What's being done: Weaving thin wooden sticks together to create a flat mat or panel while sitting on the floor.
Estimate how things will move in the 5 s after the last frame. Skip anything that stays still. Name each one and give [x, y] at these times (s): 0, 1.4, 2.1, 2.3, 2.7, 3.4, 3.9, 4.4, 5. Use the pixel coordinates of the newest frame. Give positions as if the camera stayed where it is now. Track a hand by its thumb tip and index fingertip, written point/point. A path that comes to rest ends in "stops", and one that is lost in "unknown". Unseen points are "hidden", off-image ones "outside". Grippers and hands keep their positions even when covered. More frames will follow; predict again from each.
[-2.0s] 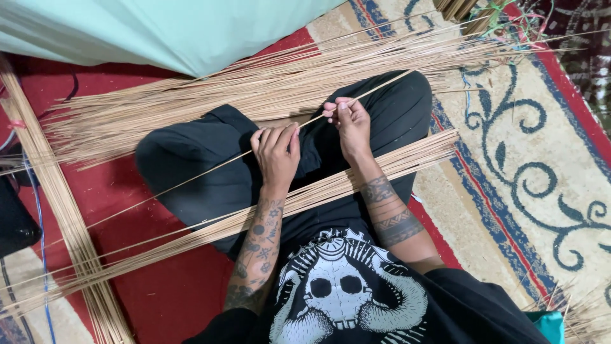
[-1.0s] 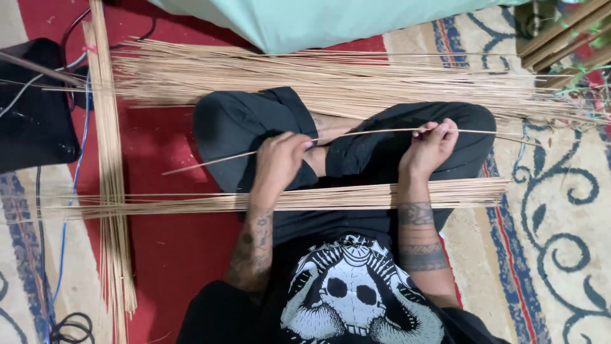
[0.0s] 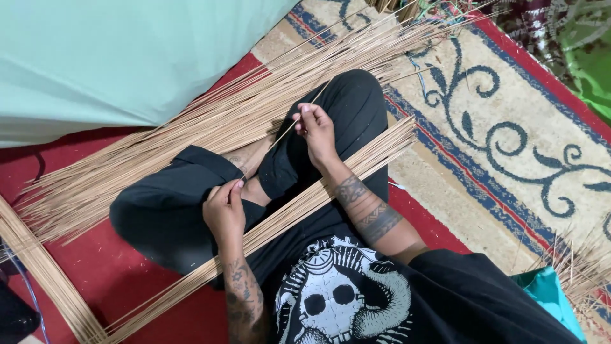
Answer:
bundle of thin wooden sticks: [263, 233] [263, 233] [263, 233] [263, 233] [263, 233] [266, 235] [238, 219] [187, 241] [170, 253]
single thin wooden stick: [279, 140] [250, 160] [234, 184] [249, 182] [264, 189] hidden hidden hidden hidden
left hand: [242, 183]/[242, 180] [187, 209]/[185, 208] [200, 226]/[205, 216] [200, 220]/[197, 209] [271, 193]/[272, 185] [300, 222]/[287, 202] [270, 198]/[252, 214] [259, 197]/[251, 202] [260, 191]/[254, 191]
right hand: [303, 109]/[298, 107] [311, 107]/[306, 103] [326, 101]/[319, 96] [412, 81]/[432, 64] [408, 101]/[431, 83] [415, 101]/[402, 105] [394, 99]/[370, 97] [400, 96]/[365, 90] [360, 124]/[325, 107]

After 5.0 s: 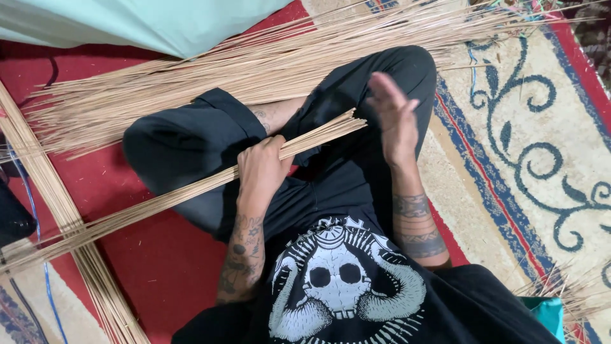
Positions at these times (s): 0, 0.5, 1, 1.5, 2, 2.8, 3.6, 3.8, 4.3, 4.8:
bundle of thin wooden sticks: [189, 192] [181, 196] [179, 197] [231, 189] [238, 180] [251, 167] [257, 161] [263, 161] [289, 171] [283, 177]
left hand: [289, 152]/[283, 150] [299, 150]/[295, 148] [310, 151]/[305, 147] [326, 155]/[323, 151] [299, 168]/[286, 163] [304, 149]/[289, 140] [277, 146]/[258, 163] [282, 148]/[263, 168] [301, 160]/[287, 174] [254, 89]/[251, 71]
right hand: [421, 104]/[383, 77] [388, 120]/[348, 95] [353, 122]/[337, 103] [478, 96]/[465, 93] [489, 95]/[475, 94] [358, 104]/[397, 74] [365, 107]/[369, 114] [342, 116]/[345, 111] [285, 130]/[283, 123] [288, 128]/[286, 121]

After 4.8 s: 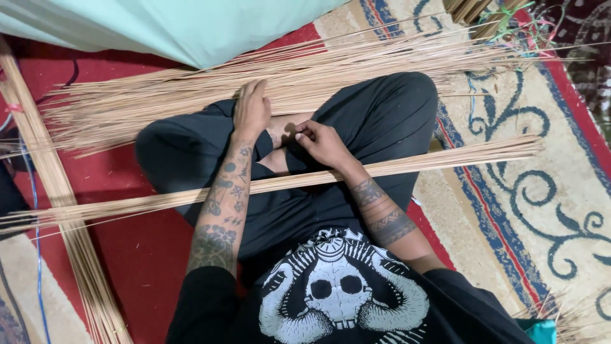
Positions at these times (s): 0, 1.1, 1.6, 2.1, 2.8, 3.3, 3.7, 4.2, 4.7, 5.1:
single thin wooden stick: hidden [292, 102] [301, 105] [302, 101] [200, 63] [153, 134] [172, 126] [185, 157] [195, 144] [229, 135]
left hand: [268, 101]/[266, 84] [279, 105]/[278, 103] [285, 107]/[291, 103] [254, 93]/[252, 87] [277, 90]/[282, 84] [272, 116]/[271, 112] [269, 115]/[268, 110] [304, 124]/[304, 119] [282, 119]/[286, 119] [277, 117]/[283, 112]
right hand: [299, 140]/[297, 133] [300, 129]/[307, 115] [370, 102]/[360, 100] [384, 95]/[363, 100] [326, 108]/[317, 109] [339, 102]/[337, 94] [346, 101]/[342, 102] [323, 109]/[318, 109] [322, 112]/[320, 117] [332, 104]/[323, 107]

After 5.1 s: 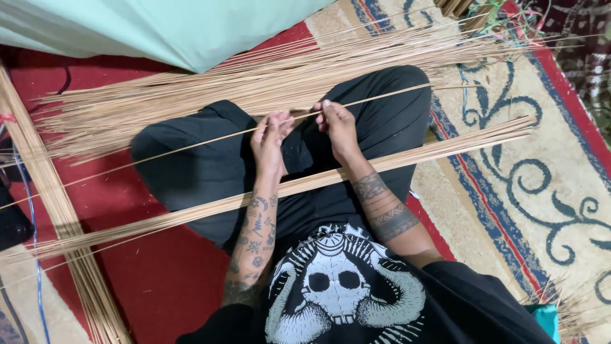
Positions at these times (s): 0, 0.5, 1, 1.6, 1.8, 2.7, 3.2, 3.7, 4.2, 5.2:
bundle of thin wooden sticks: [291, 187] [291, 187] [291, 187] [291, 187] [291, 187] [291, 187] [309, 186] [301, 192] [288, 203] [288, 203]
single thin wooden stick: [224, 138] [246, 130] [238, 133] [242, 131] [264, 130] [324, 155] hidden hidden hidden hidden
left hand: [272, 118]/[277, 112] [266, 120]/[271, 115] [268, 118]/[277, 114] [260, 122]/[270, 119] [259, 121]/[271, 118] [361, 168]/[349, 139] [349, 188]/[340, 170] [341, 189]/[332, 176] [268, 111]/[260, 98] [253, 100]/[251, 99]
right hand: [326, 103]/[317, 106] [325, 101]/[317, 108] [318, 108]/[312, 114] [319, 107]/[314, 112] [319, 106]/[314, 110] [485, 122]/[511, 132] [513, 123]/[519, 114] [450, 96]/[476, 86] [297, 138]/[297, 130] [295, 145]/[294, 137]

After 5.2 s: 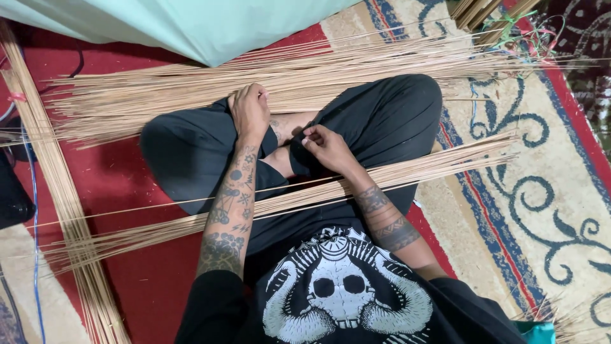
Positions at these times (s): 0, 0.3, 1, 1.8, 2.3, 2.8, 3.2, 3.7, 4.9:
single thin wooden stick: hidden hidden hidden [318, 108] [333, 111] [417, 110] [295, 35] [167, 148] [213, 167]
left hand: [266, 96]/[265, 95] [262, 89]/[260, 90] [211, 84]/[211, 82] [280, 104]/[284, 98] [292, 105]/[296, 97] [266, 99]/[267, 98] [278, 98]/[280, 95] [322, 120]/[324, 119] [296, 128]/[298, 122]
right hand: [306, 144]/[305, 137] [306, 143]/[306, 135] [309, 137]/[307, 130] [386, 108]/[369, 106] [359, 104]/[345, 107] [364, 102]/[349, 101] [306, 140]/[308, 131] [334, 111]/[319, 114] [345, 105]/[342, 110]

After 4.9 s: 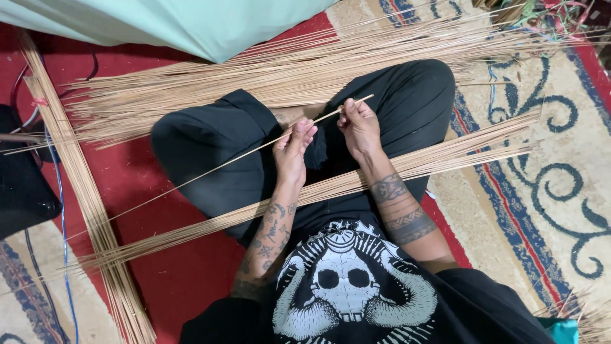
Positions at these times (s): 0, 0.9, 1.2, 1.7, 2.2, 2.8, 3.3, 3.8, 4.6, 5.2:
bundle of thin wooden sticks: [310, 194] [310, 194] [310, 194] [311, 190] [312, 191] [307, 196] [288, 205] stops
single thin wooden stick: [220, 166] [271, 142] [324, 167] hidden hidden hidden hidden hidden hidden hidden
left hand: [299, 125]/[302, 119] [293, 131]/[299, 125] [350, 167]/[355, 176] [387, 189]/[378, 149] [387, 186]/[374, 148] [384, 185]/[370, 147] [345, 147]/[337, 121] [281, 104]/[280, 102] [245, 79]/[243, 79] [328, 119]/[334, 114]
right hand: [348, 100]/[346, 105] [458, 87]/[480, 76] [528, 122]/[567, 117] [530, 130]/[539, 119] [542, 115]/[534, 101] [530, 111]/[511, 92] [391, 94]/[376, 89] [317, 134]/[318, 126] [318, 130]/[318, 124] [346, 107]/[332, 104]

